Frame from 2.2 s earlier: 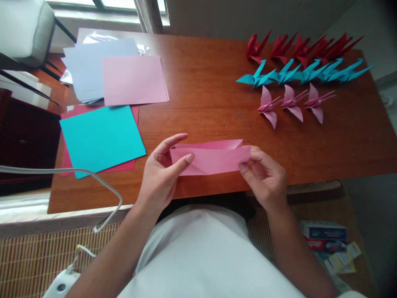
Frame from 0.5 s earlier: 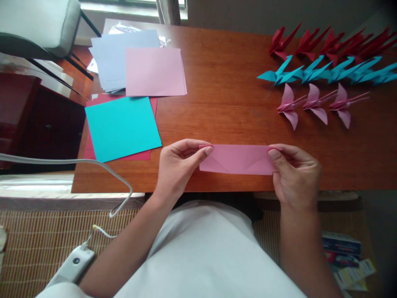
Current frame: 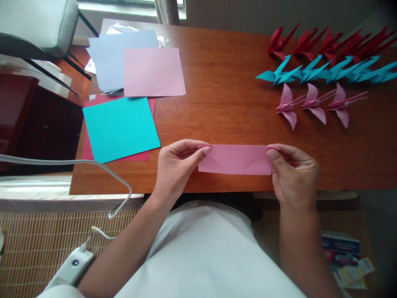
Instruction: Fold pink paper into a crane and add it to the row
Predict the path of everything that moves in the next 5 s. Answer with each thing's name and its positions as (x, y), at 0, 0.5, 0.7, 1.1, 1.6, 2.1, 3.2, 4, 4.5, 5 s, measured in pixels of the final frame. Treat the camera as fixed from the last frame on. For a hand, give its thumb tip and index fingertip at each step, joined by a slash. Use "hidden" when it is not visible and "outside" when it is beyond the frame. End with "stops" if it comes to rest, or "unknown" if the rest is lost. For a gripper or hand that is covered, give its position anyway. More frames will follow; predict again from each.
pink origami paper sheet: (236, 160) (230, 155) (230, 154) (230, 153) (232, 158) (230, 159) (233, 160) (223, 140) (222, 136) (222, 136)
left hand: (213, 148)/(208, 147) (205, 143)/(198, 140) (206, 143)/(199, 138) (205, 142)/(199, 137) (209, 145)/(202, 141) (207, 144)/(200, 141) (210, 145)/(204, 142) (201, 129)/(201, 130) (198, 125)/(200, 127) (206, 130)/(220, 131)
right hand: (265, 151)/(273, 147) (261, 148)/(263, 145) (262, 147)/(265, 144) (262, 146)/(264, 144) (262, 148)/(266, 147) (262, 147)/(265, 146) (263, 149)/(269, 145) (247, 130)/(246, 132) (244, 127)/(244, 130) (240, 126)/(226, 129)

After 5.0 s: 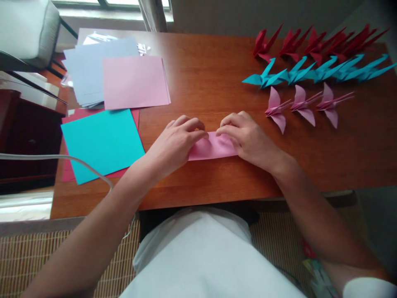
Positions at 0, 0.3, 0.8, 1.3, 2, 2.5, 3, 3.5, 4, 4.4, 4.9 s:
left hand: (194, 140)/(209, 140) (198, 141)/(211, 142) (208, 148)/(210, 144) (210, 154)/(212, 146) (210, 155)/(212, 142) (195, 159)/(210, 142) (214, 188)/(211, 157) (222, 208)/(212, 161) (196, 200)/(185, 162) (227, 195)/(219, 161) (226, 195)/(215, 159)
right hand: (229, 134)/(215, 138) (220, 138)/(210, 140) (213, 144)/(213, 139) (215, 151)/(214, 141) (240, 154)/(228, 142) (223, 166)/(211, 148) (222, 167)/(211, 149) (223, 187)/(226, 157) (224, 185)/(227, 156) (231, 180)/(233, 155) (245, 166)/(254, 137)

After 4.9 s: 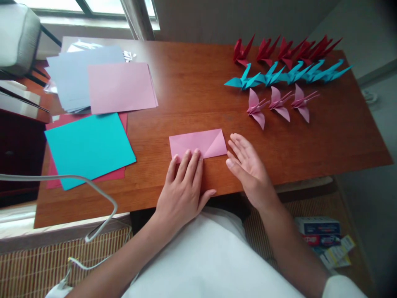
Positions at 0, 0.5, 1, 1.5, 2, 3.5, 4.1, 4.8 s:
pink origami paper sheet: (198, 144) (200, 145) (203, 143) (177, 151) (197, 158) (200, 162) (202, 156) (197, 146)
left hand: (214, 190)/(202, 157) (214, 191)/(202, 158) (190, 181)/(193, 164) (184, 156)/(182, 142) (197, 177)/(197, 146) (184, 160)/(185, 149) (174, 172)/(182, 149) (179, 158)/(162, 140)
right hand: (228, 161)/(235, 134) (220, 155)/(222, 142) (226, 152)/(227, 146) (207, 181)/(203, 173) (211, 166)/(211, 144) (221, 169)/(217, 159) (222, 162)/(218, 156) (223, 156)/(224, 152)

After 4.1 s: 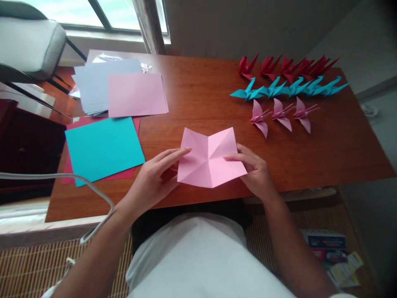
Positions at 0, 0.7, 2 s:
pink origami paper sheet: (209, 159) (205, 150) (209, 167)
left hand: (182, 173)/(191, 151) (189, 160)/(174, 142) (195, 162)/(188, 168)
right hand: (228, 166)/(224, 160) (229, 160)/(230, 156) (228, 162)/(233, 160)

